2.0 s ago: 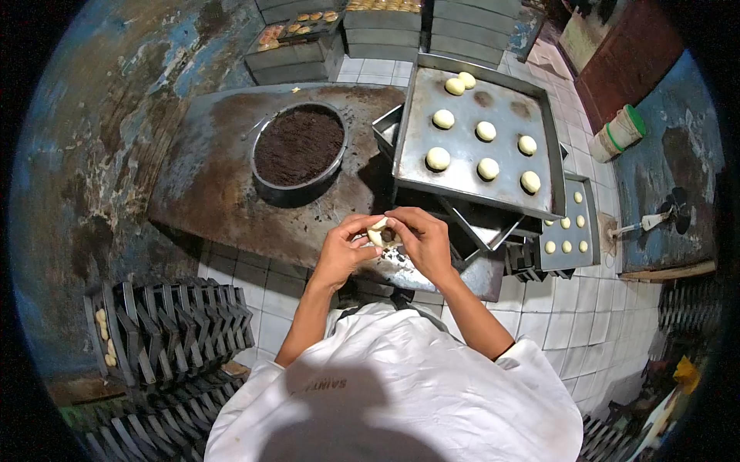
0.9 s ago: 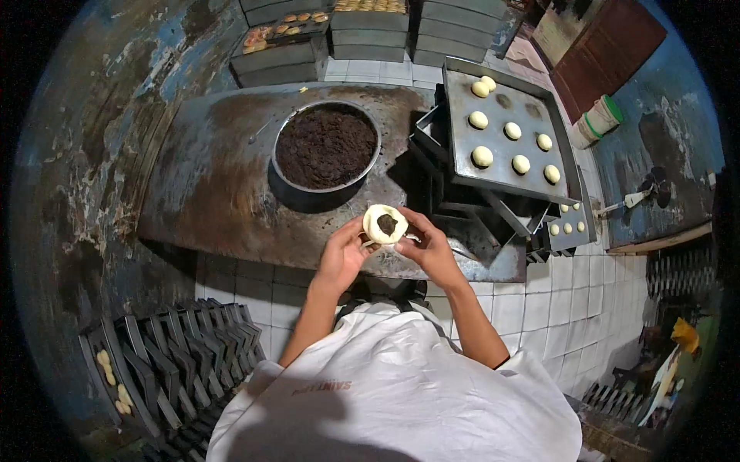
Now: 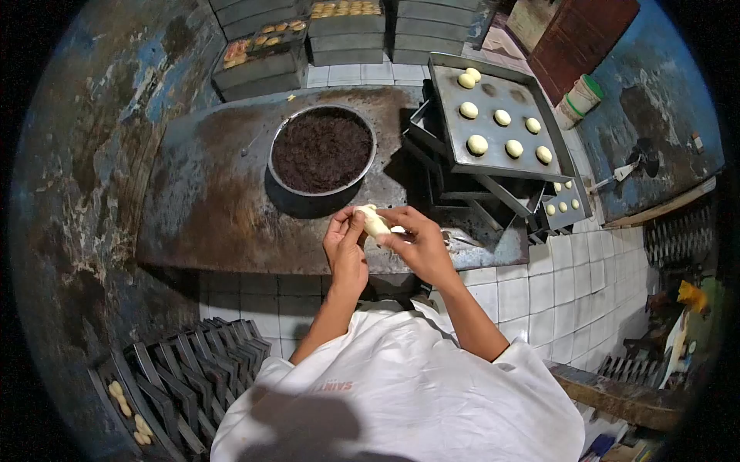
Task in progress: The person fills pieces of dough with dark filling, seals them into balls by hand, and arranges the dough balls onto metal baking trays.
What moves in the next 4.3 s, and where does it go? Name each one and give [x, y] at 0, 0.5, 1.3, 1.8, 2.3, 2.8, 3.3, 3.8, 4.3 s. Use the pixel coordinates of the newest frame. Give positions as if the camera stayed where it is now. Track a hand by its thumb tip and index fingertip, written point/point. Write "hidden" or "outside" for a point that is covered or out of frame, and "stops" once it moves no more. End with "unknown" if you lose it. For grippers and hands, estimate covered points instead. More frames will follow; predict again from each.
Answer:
pale dough ball: [375, 223] [382, 231] [375, 224] [413, 214] [495, 179] [530, 99] [523, 97] stops
pale dough ball: [466, 81] [466, 81] [466, 81] [466, 81] [466, 81] [466, 81] [466, 81] [466, 82] [498, 143]
left hand: [356, 213]/[357, 206] [380, 231]/[388, 202] [362, 218]/[372, 212] [399, 199]/[407, 197] [484, 159]/[494, 170] [484, 164]/[479, 155] [386, 254]/[385, 251] [417, 203]/[417, 199] [509, 144]/[493, 135]
right hand: [380, 236]/[381, 216] [386, 234]/[389, 226] [386, 232]/[383, 211] [416, 209]/[418, 197] [500, 173]/[507, 154] [531, 106]/[530, 92] [509, 88]/[510, 80] [479, 84]/[474, 75] [519, 130]/[513, 132]

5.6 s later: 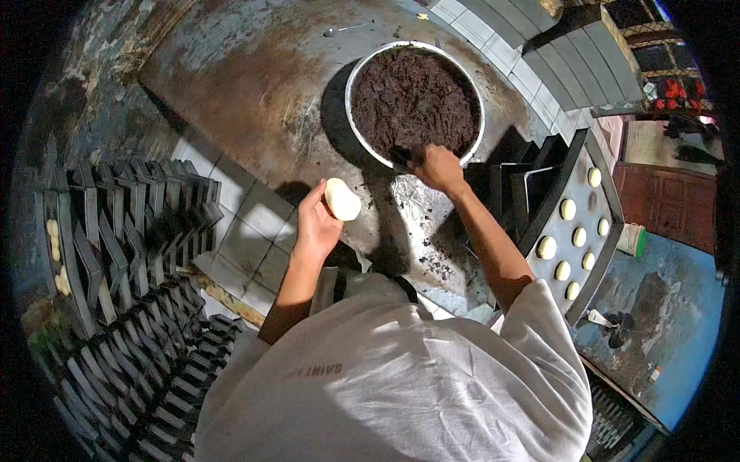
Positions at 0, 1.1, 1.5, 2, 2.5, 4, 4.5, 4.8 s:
pale dough ball: [342, 200] [492, 301] [491, 301] [475, 305] [456, 298] hidden [582, 174] [583, 174]
metal spoon: [407, 158] hidden hidden hidden hidden hidden hidden [511, 309]
left hand: [319, 183]/[330, 180] [509, 298]/[516, 302] [485, 323]/[500, 298] [479, 317]/[493, 305] [461, 302]/[469, 297] [568, 315]/[561, 313] [481, 296]/[482, 286] [427, 306]/[427, 295]
right hand: [412, 166]/[423, 154] [516, 304]/[502, 288] [503, 322]/[512, 305] [486, 321]/[495, 310] [457, 325]/[471, 312] [550, 312]/[549, 290] [579, 189]/[591, 175] [584, 170]/[590, 160]

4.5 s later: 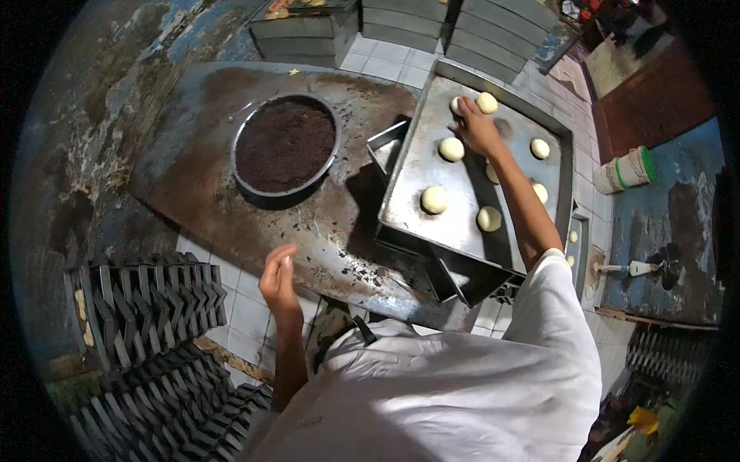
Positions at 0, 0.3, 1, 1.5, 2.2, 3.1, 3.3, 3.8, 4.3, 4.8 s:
pale dough ball: [487, 103] [487, 103] [479, 123] [392, 245] [248, 243] [218, 230] [248, 226] [349, 257] [356, 279] [358, 283]
metal spoon: hidden [406, 283] hidden hidden [365, 252] [248, 191] [259, 216] [392, 282] [404, 290] hidden
left hand: [289, 258]/[299, 251] [263, 283]/[268, 276] [370, 223]/[374, 212] [392, 236]/[402, 230] [231, 223]/[237, 225] [194, 223]/[204, 219] [223, 216]/[232, 210] [320, 242]/[342, 240] [324, 264]/[356, 264] [337, 275]/[350, 268]
right hand: [455, 121]/[459, 98] [443, 99]/[447, 86] [495, 116]/[486, 118] [414, 217]/[407, 232] [369, 275]/[371, 258] [255, 191]/[259, 192] [266, 231]/[274, 231] [397, 298]/[400, 303] [414, 301]/[415, 302] [359, 302]/[358, 276]

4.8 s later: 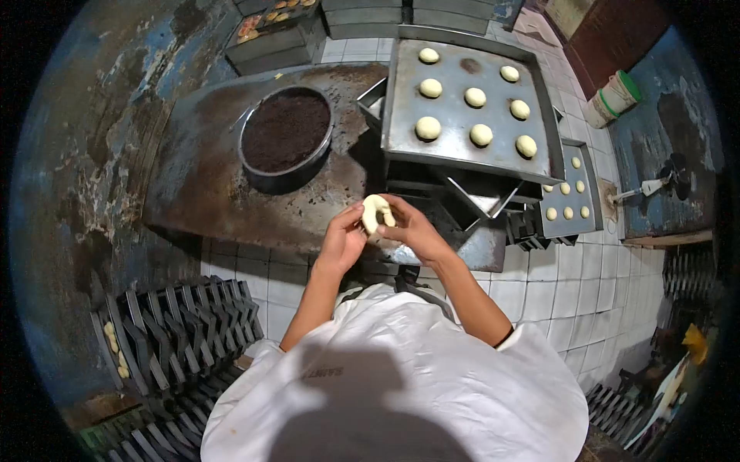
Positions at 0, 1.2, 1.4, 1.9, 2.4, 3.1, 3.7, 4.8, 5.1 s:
pale dough ball: [377, 213] [351, 202] [362, 202] [364, 201] [387, 193] [465, 152] hidden [572, 174] [572, 174]
square metal baking tray: [471, 103] [471, 103] [471, 103] [471, 103] [471, 103] [471, 103] [471, 103] [505, 153] [552, 232]
left hand: [355, 203]/[367, 197] [262, 205]/[269, 199] [259, 206]/[273, 199] [278, 199]/[291, 195] [348, 164]/[359, 171] [407, 133]/[415, 128] [283, 277]/[287, 272] [311, 298]/[314, 301] [357, 359]/[357, 364]
right hand: [381, 215]/[375, 201] [273, 228]/[275, 211] [275, 212]/[282, 203] [291, 217]/[292, 203] [358, 193]/[358, 177] [465, 121]/[453, 110] [459, 57]/[458, 49] [562, 230]/[559, 237] [567, 322]/[562, 322]

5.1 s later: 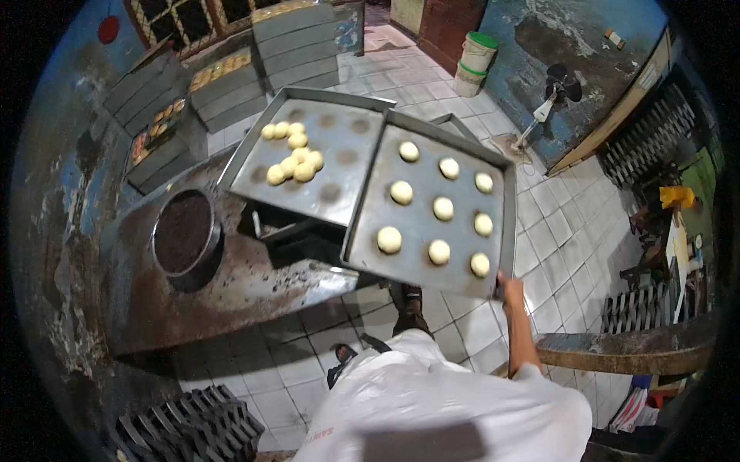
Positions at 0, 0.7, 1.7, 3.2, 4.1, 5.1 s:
pale dough ball: [304, 172] [304, 172] [303, 173] [248, 298] [180, 303] [254, 265]
square metal baking tray: [435, 206] [456, 160] [438, 156] stops
metal spoon: [329, 269] [329, 269] [329, 269] [320, 264] [184, 267] [306, 271]
left hand: [334, 406]/[337, 411] [372, 307]/[370, 308] [259, 283]/[263, 285] [228, 299]/[226, 289] [152, 303]/[159, 297] [209, 260]/[230, 246]
right hand: [498, 272]/[496, 275] [503, 193]/[506, 199] [302, 168]/[298, 161] [326, 272]/[329, 263] [186, 264]/[184, 257] [313, 271]/[319, 273]

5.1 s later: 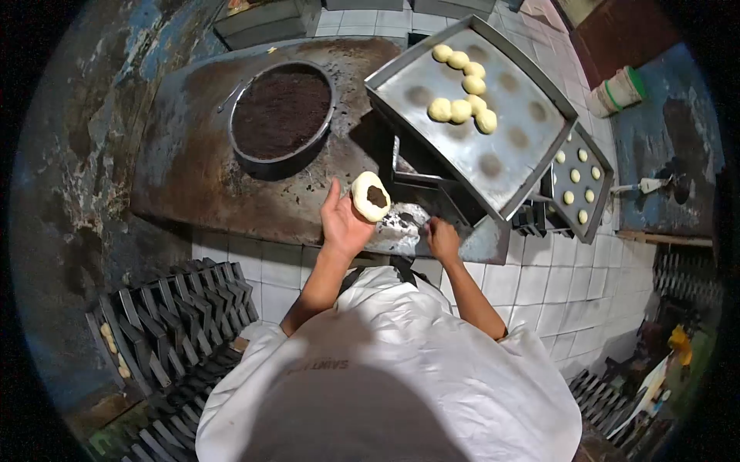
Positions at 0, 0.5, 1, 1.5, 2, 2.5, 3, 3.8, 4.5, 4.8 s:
pale dough ball: [371, 196] [413, 219] [341, 196] [279, 187] [241, 208] [246, 201] [325, 200] [492, 164] [495, 172] [495, 172]
metal spoon: [416, 222] hidden hidden hidden hidden hidden hidden [431, 227] stops
left hand: [332, 181]/[366, 175] [407, 234]/[401, 204] [333, 190]/[331, 172] [281, 171]/[288, 142] [244, 197]/[256, 140] [250, 186]/[264, 180] [320, 167]/[338, 180] [368, 208]/[373, 198] [295, 240]/[296, 231] [291, 236]/[293, 229]
right hand: [425, 228]/[429, 232] [418, 234]/[418, 195] [359, 217]/[358, 191] [301, 205]/[296, 165] [268, 205]/[279, 189] [267, 197]/[276, 177] [336, 213]/[335, 193] [494, 188]/[493, 161] [470, 153]/[462, 125] [494, 129]/[496, 117]

